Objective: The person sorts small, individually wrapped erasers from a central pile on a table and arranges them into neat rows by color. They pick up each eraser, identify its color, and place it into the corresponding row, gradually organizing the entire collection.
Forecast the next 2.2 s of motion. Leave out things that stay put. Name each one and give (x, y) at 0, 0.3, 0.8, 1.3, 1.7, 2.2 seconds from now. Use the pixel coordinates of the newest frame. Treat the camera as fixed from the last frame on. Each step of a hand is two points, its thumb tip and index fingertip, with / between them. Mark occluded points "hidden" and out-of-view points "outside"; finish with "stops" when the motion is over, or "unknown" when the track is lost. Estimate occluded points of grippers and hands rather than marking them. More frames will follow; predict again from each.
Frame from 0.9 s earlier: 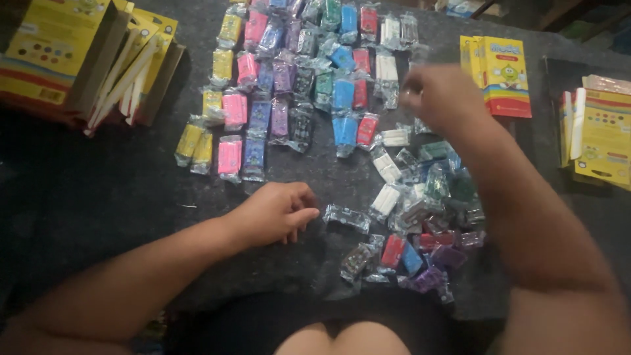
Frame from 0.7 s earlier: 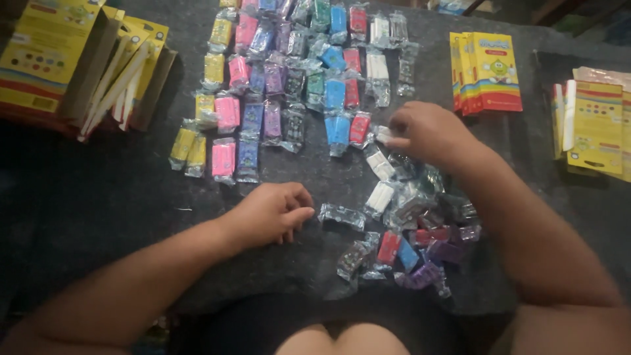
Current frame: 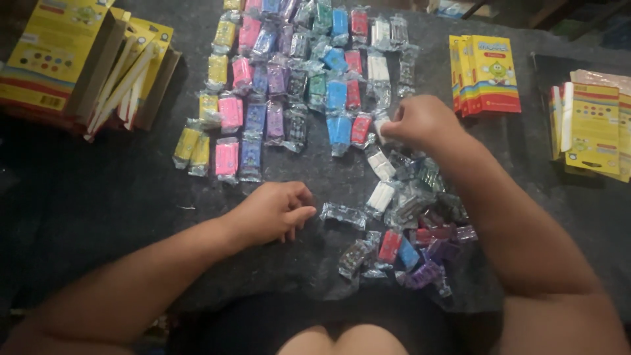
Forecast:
white wrapped eraser: (384, 130) (380, 123) (379, 107) stops
white wrapped eraser: (381, 164) (381, 164) (381, 164) (381, 164) (381, 156) (384, 117)
right hand: (380, 133)/(396, 137) (373, 138)/(390, 138) (382, 109)/(386, 112) (380, 144)/(397, 144) (378, 169)/(390, 162) (382, 107)/(401, 119)

